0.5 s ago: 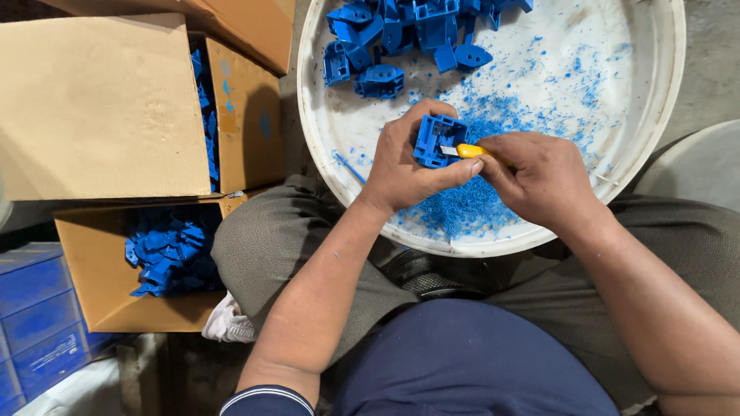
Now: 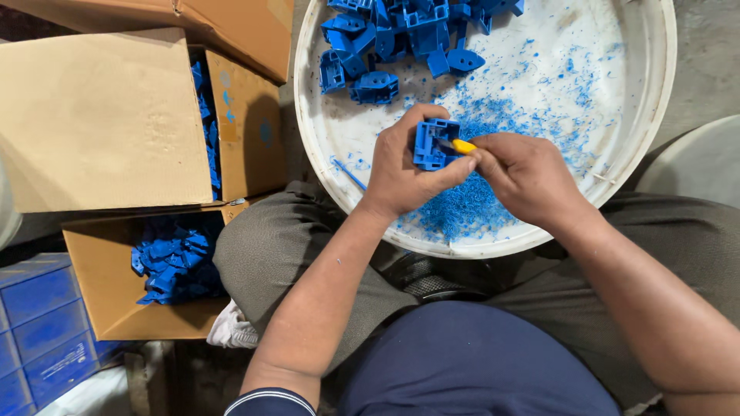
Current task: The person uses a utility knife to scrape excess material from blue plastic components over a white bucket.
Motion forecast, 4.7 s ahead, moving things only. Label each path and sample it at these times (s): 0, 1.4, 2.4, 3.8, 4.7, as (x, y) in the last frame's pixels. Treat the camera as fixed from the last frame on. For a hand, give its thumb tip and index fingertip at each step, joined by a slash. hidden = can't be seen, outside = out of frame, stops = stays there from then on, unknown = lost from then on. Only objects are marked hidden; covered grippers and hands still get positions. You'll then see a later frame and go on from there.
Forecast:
left hand: (473, 164)/(451, 126) (456, 158)/(451, 118) (468, 164)/(451, 127) (483, 164)/(453, 133) (485, 169)/(457, 126)

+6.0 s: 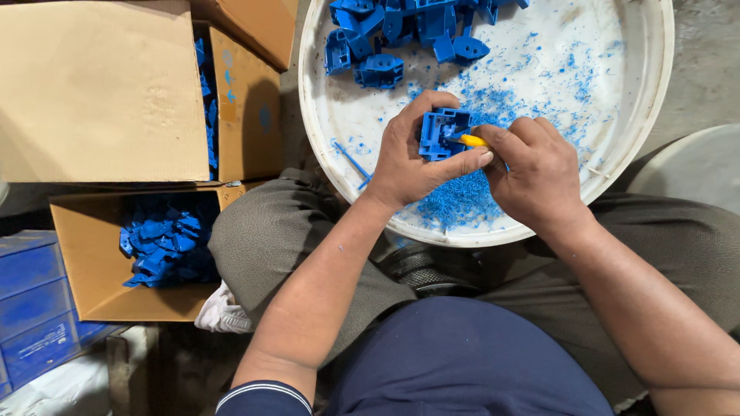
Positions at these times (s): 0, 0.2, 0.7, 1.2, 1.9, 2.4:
left hand: (488, 161)/(462, 115) (486, 162)/(462, 116) (482, 165)/(465, 121) (479, 163)/(464, 120) (473, 168)/(467, 124) (467, 169)/(465, 119)
right hand: (485, 154)/(478, 132) (486, 154)/(478, 132) (488, 147)/(482, 131) (486, 146)/(482, 133) (472, 156)/(480, 163) (477, 157)/(482, 137)

